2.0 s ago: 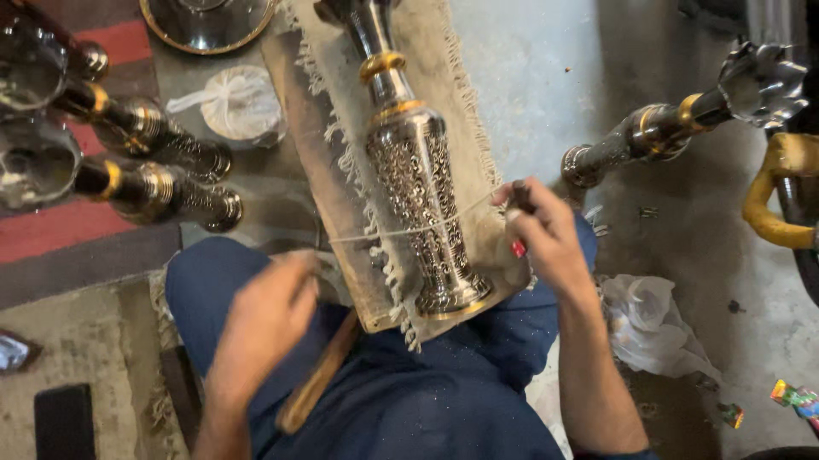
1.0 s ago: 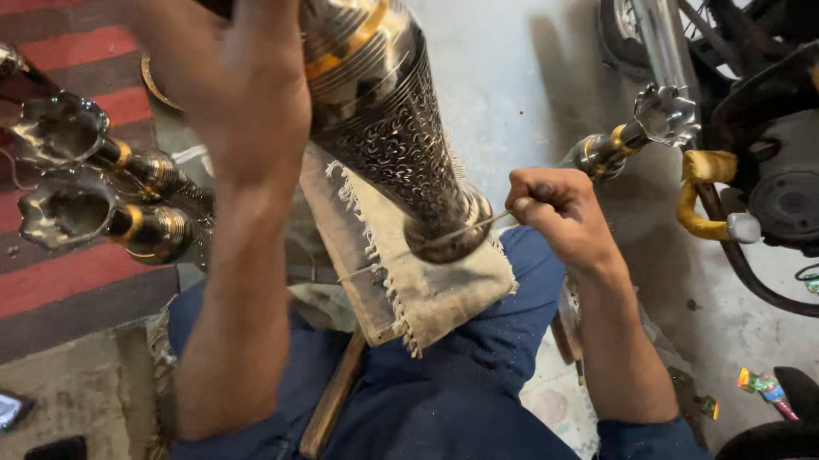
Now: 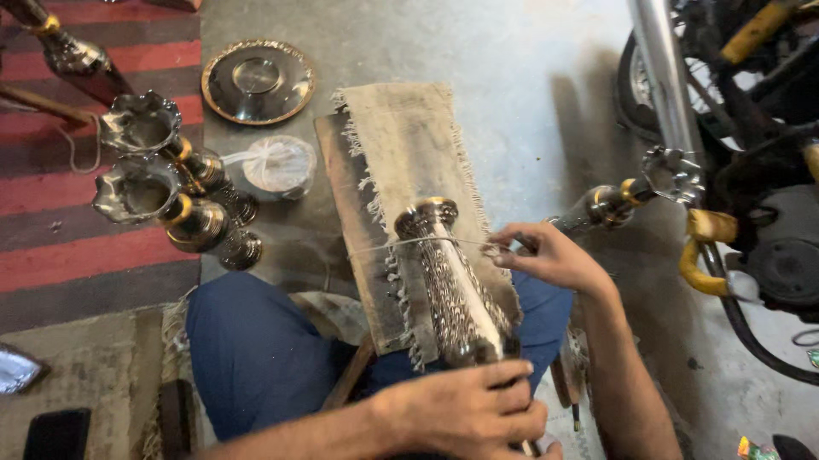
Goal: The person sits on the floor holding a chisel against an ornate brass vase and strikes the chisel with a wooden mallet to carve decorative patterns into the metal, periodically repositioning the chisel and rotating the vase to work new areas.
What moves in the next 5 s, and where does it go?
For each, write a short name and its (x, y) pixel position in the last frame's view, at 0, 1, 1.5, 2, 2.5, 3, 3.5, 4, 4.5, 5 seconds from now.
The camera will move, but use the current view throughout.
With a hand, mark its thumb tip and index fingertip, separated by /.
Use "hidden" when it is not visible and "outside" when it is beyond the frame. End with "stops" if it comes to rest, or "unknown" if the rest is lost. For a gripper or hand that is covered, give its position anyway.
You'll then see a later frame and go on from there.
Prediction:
engraved brass vase with gold bands: (471, 326) (464, 306) stops
wooden mallet stick: (348, 381) (348, 381) (348, 381) (348, 381) (348, 381) (348, 381) (348, 381) (357, 353) (263, 315) (280, 267)
small metal chisel: (522, 243) hidden hidden hidden hidden hidden hidden (488, 160) (414, 175) (394, 177)
left hand: (526, 442)/(553, 443) (387, 228)/(387, 209) (401, 249)/(403, 233) (405, 226)/(406, 215) (408, 221)/(408, 215) (391, 241)/(392, 239) (384, 253)/(380, 250) (359, 368)/(351, 357) (292, 336)/(279, 312) (349, 273)/(332, 258)
right hand: (494, 261)/(484, 245) (398, 245)/(399, 230) (410, 261)/(410, 248) (415, 251)/(415, 238) (396, 240)/(396, 228) (397, 247)/(397, 237) (446, 219)/(446, 210) (483, 167)/(477, 154) (411, 186)/(408, 166) (392, 188)/(389, 163)

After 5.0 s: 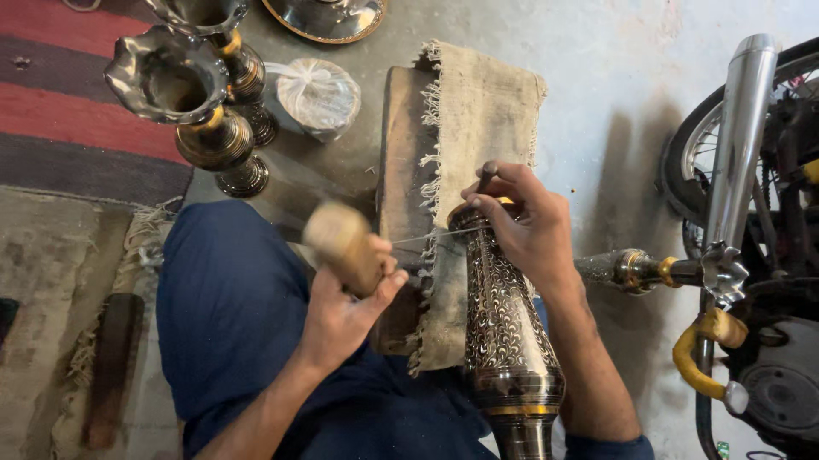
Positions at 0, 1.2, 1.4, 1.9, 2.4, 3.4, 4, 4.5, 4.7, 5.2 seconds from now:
wooden mallet stick: (352, 262) (353, 185) (345, 181) (370, 152) (385, 150) (435, 120) (419, 148) (444, 132) (454, 114) (482, 108)
small metal chisel: (482, 185) (481, 181) (480, 187) (481, 180) (487, 177) (507, 183) (504, 183) stops
left hand: (399, 276)/(384, 251) (344, 182)/(391, 127) (348, 178)/(395, 117) (353, 175)/(392, 107) (361, 181)/(398, 104) (400, 167)/(425, 77) (376, 151)/(436, 99) (381, 152)/(437, 88) (375, 139)/(438, 82) (382, 135)/(449, 80)
right hand: (475, 196)/(483, 168) (478, 196)/(481, 165) (476, 195)/(481, 166) (479, 196)/(484, 166) (482, 194)/(489, 164) (495, 196)/(516, 166) (493, 194)/(510, 166) stops

